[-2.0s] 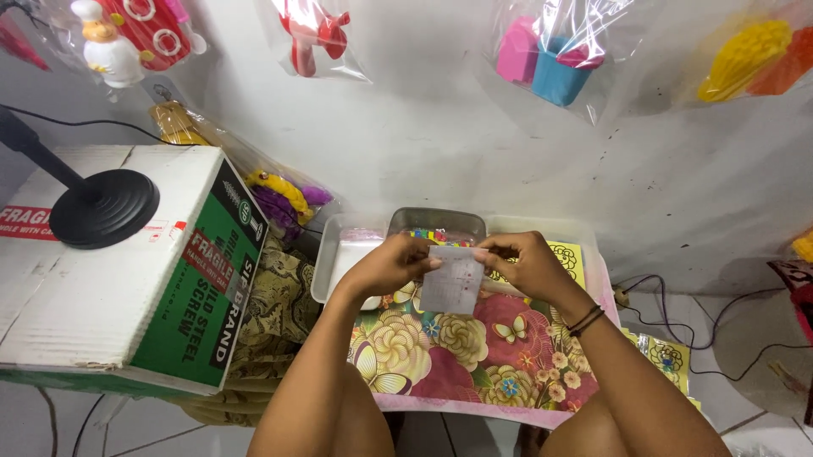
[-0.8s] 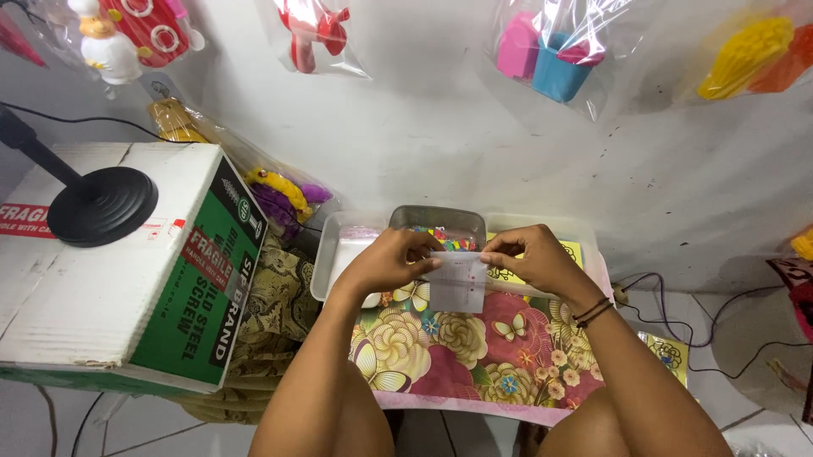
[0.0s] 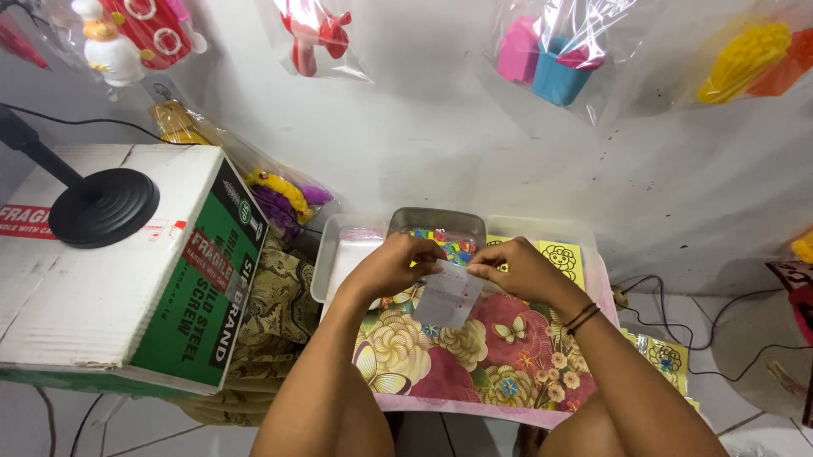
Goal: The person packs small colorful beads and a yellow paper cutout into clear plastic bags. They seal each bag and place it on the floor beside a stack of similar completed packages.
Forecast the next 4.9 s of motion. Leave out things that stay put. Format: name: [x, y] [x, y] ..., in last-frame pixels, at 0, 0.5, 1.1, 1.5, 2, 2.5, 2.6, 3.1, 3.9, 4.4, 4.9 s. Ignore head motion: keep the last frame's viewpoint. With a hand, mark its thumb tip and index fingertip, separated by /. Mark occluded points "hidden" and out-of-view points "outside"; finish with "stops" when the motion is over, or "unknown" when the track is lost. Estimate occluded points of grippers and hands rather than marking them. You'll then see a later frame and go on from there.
bagged yellow fish card with beads: [450, 294] [459, 281] [455, 272] [463, 278] [456, 267] [451, 258] [451, 258] [456, 265] [460, 277] [470, 267] [583, 256]
left hand: [436, 271]/[439, 263] [446, 263]/[446, 249] [441, 254]/[441, 250] [440, 254]/[445, 242] [427, 239]/[428, 244] [419, 233]/[422, 237] [419, 233]/[422, 238] [427, 239]/[428, 245] [440, 259]/[445, 244] [433, 259]/[437, 242] [417, 269]/[426, 258]
right hand: [477, 268]/[470, 271] [486, 264]/[475, 254] [487, 239]/[482, 227] [492, 243]/[486, 248] [490, 243]/[479, 226] [479, 265]/[466, 211] [479, 265]/[466, 212] [476, 253]/[471, 216] [482, 250]/[484, 256] [489, 251]/[490, 214] [615, 241]/[623, 235]

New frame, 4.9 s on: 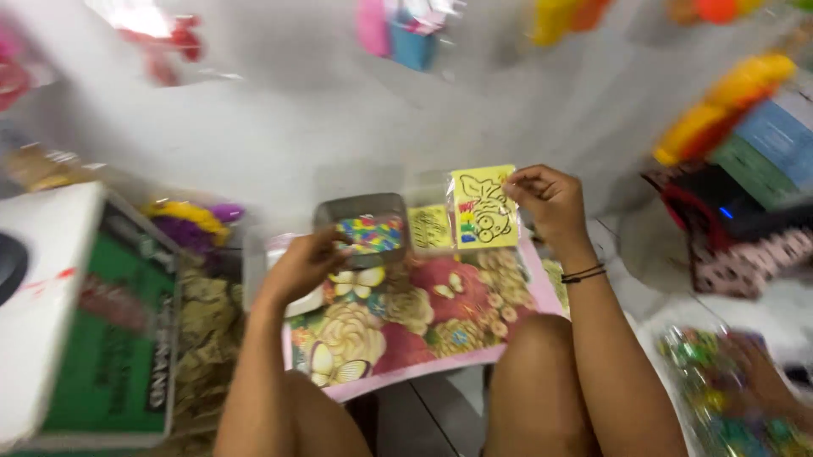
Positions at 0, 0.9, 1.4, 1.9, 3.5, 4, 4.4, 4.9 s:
bagged yellow fish card with beads: [484, 207] [631, 370] [607, 406] [575, 376] hidden hidden hidden hidden
clear plastic bag: hidden hidden hidden hidden [293, 276] [342, 214] [380, 228] [391, 219]
left hand: [344, 257]/[351, 244] [351, 274]/[353, 272] [344, 275]/[345, 272] [348, 277]/[346, 276] [300, 281]/[287, 283] [330, 256]/[327, 231] [375, 261]/[378, 233] [390, 232]/[390, 233]
right hand: [505, 187]/[510, 180] [651, 366]/[649, 352] [624, 399]/[618, 387] [588, 376]/[589, 366] [374, 312]/[372, 302] [375, 237]/[373, 228] [408, 206]/[404, 203] [402, 197]/[398, 196]

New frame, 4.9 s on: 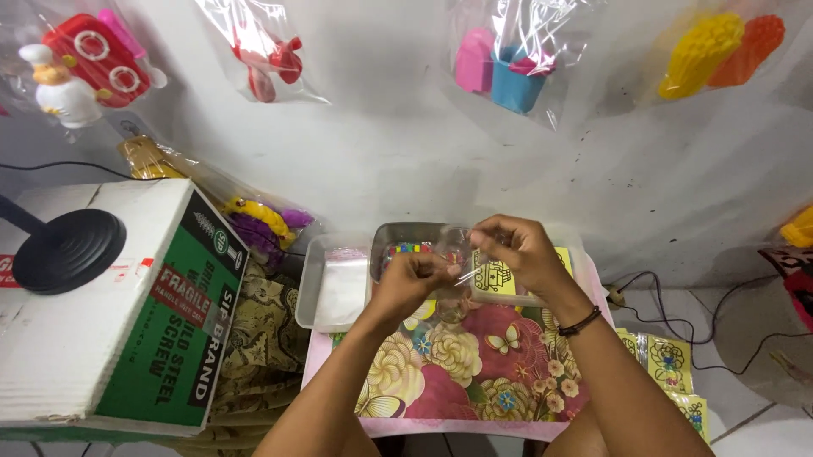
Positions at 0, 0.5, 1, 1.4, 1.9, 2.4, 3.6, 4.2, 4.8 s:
yellow flower picture card: [559, 264] [559, 264] [559, 264] [559, 264] [559, 264] [559, 264] [539, 270] [497, 254] [478, 257]
clear plastic bag: [460, 260] [444, 256] [447, 267] [443, 268] [445, 277] [428, 260] [420, 260] [418, 266] [417, 268]
left hand: [457, 274]/[456, 273] [441, 277]/[441, 280] [440, 271]/[441, 296] [434, 260]/[434, 299] [438, 263]/[444, 291] [415, 264]/[408, 285] [401, 265]/[392, 286] [395, 276]/[390, 281] [401, 274]/[388, 286]
right hand: [475, 241]/[471, 238] [468, 248]/[462, 261] [457, 286]/[446, 270] [459, 292]/[454, 301] [468, 298]/[464, 300] [538, 261]/[536, 250] [539, 265]/[543, 260] [518, 246]/[503, 248] [504, 256]/[476, 222]

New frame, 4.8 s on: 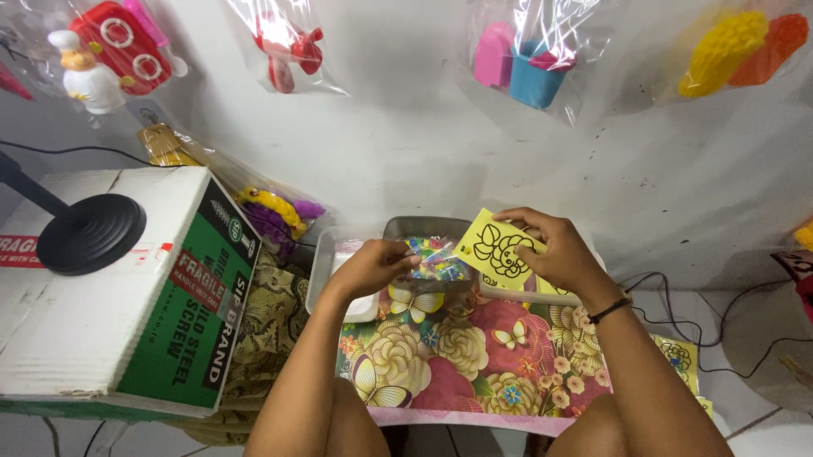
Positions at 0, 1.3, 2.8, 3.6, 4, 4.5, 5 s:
yellow flower picture card: [497, 250] [490, 293] [451, 289] [447, 295] [438, 305] [401, 258] [405, 257]
clear plastic bag: [433, 260] [447, 282] [463, 281] [467, 284] [463, 292] [423, 246] [426, 241]
left hand: [418, 266]/[404, 277] [441, 283]/[439, 296] [431, 288]/[430, 281] [433, 298]/[439, 280] [441, 302]/[442, 280] [398, 260]/[399, 242] [405, 260]/[406, 246]
right hand: [522, 250]/[495, 216] [490, 283]/[467, 242] [473, 278]/[485, 283] [483, 276]/[492, 280] [481, 290]/[479, 283] [488, 267]/[483, 274] [481, 313]/[476, 308]

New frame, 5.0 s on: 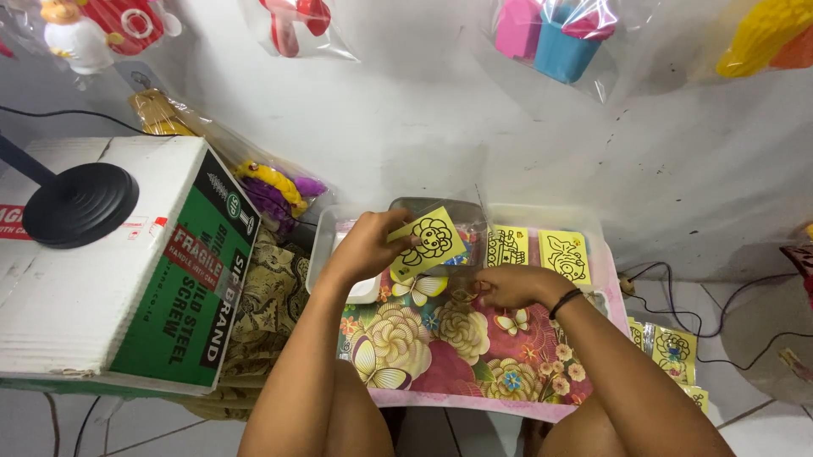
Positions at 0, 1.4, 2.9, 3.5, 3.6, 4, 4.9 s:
yellow flower picture card: [426, 242] [430, 254] [449, 292] [430, 228] [429, 225] [429, 233] [415, 224]
clear plastic bag: [436, 225] [444, 246] [460, 282] [430, 208] [426, 206] [432, 215] [423, 208]
thin wooden stick: hidden [512, 219] [485, 262] hidden hidden hidden hidden
left hand: [413, 244]/[415, 229] [419, 255]/[423, 239] [426, 300]/[433, 273] [427, 252]/[420, 212] [425, 248]/[417, 213] [427, 245]/[423, 215] [417, 230]/[410, 211]
right hand: [486, 300]/[481, 295] [533, 214]/[529, 209] [489, 271]/[478, 264] [529, 205]/[506, 193] [505, 222]/[489, 208] [475, 242]/[463, 217] [447, 252]/[473, 278]

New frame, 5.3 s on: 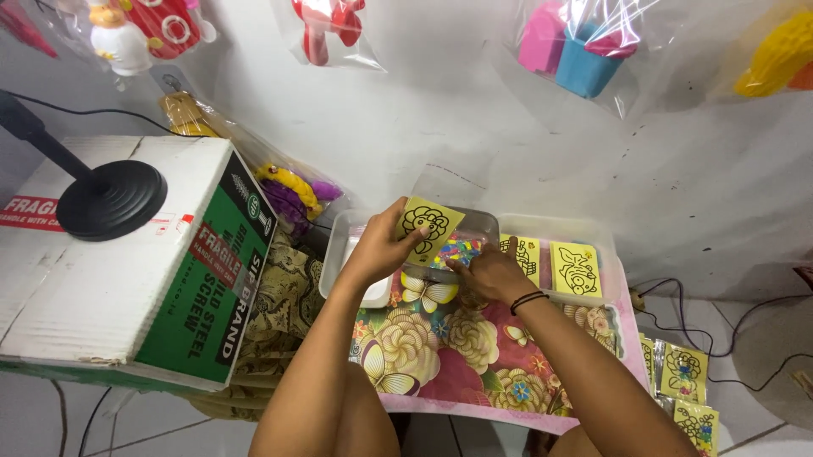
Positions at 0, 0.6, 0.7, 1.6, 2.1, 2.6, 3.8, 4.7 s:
yellow flower picture card: [426, 230] [426, 234] [427, 235] [430, 280] [435, 291] [432, 292] [435, 295] [455, 291]
clear plastic bag: [434, 213] [437, 219] [437, 219] [446, 269] [449, 278] [448, 280] [450, 284] [463, 286]
small strip of colorful beads: hidden hidden [457, 253] [493, 246] [477, 265] [476, 268] [467, 273] [465, 269]
left hand: [429, 235]/[424, 218] [428, 239]/[424, 224] [429, 240]/[426, 225] [434, 272]/[433, 262] [437, 275]/[439, 268] [438, 279]/[438, 271] [442, 285]/[438, 276] [459, 282]/[466, 270]
right hand: [450, 260]/[476, 282] [446, 256]/[469, 283] [451, 259]/[463, 275] [516, 245]/[509, 225] [501, 258]/[490, 234] [501, 259]/[489, 229] [491, 265]/[481, 232] [466, 282]/[466, 257]

